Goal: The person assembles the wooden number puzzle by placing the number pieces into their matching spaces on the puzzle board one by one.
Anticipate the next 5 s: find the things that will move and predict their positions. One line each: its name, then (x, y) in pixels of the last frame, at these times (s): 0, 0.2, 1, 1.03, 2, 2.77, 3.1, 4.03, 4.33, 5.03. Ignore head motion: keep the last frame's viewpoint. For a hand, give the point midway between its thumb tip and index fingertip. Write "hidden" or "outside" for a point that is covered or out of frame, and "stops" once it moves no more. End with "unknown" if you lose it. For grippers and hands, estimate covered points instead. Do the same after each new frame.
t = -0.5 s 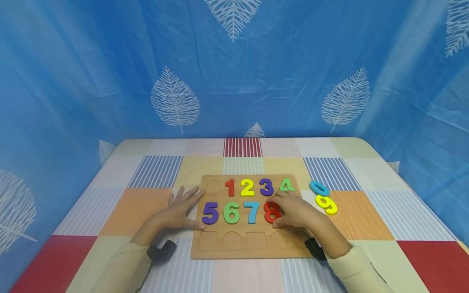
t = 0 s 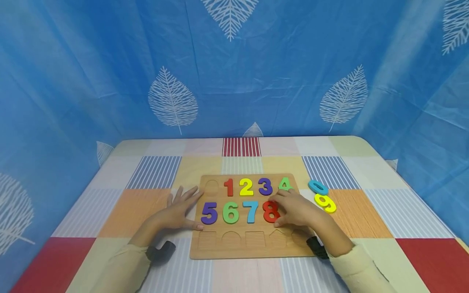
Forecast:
yellow number 9 piece: (325, 203) (325, 203) (325, 203) (325, 203) (324, 200) (318, 205) (318, 205) (295, 208) stops
right hand: (272, 214) (275, 214) (311, 198) (312, 198) (323, 204) (317, 208) (316, 207) (295, 211) stops

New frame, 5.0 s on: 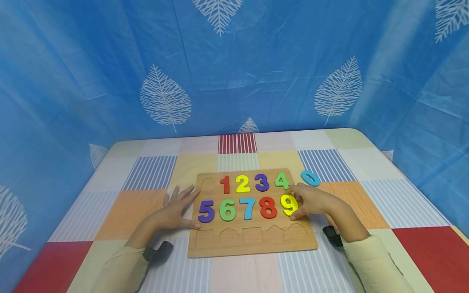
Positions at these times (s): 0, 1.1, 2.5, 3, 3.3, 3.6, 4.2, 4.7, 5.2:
light blue number 0 piece: (311, 178) (308, 178) (305, 186) (304, 187) (304, 187) (304, 188) (302, 184) (303, 186) (292, 181)
right hand: (289, 208) (306, 188) (307, 195) (306, 187) (307, 189) (306, 189) (305, 186) (302, 186) (292, 182)

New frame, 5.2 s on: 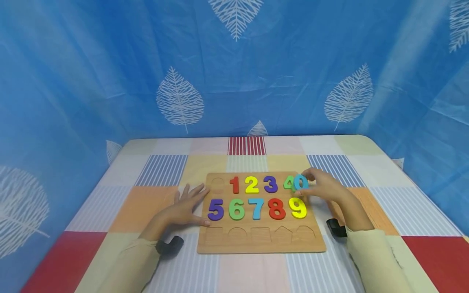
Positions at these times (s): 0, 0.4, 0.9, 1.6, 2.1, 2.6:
light blue number 0 piece: (301, 183) (264, 178) (228, 176) (216, 183) (217, 184) hidden
right hand: (301, 185) (264, 179) (228, 177) (216, 186) (217, 186) unknown

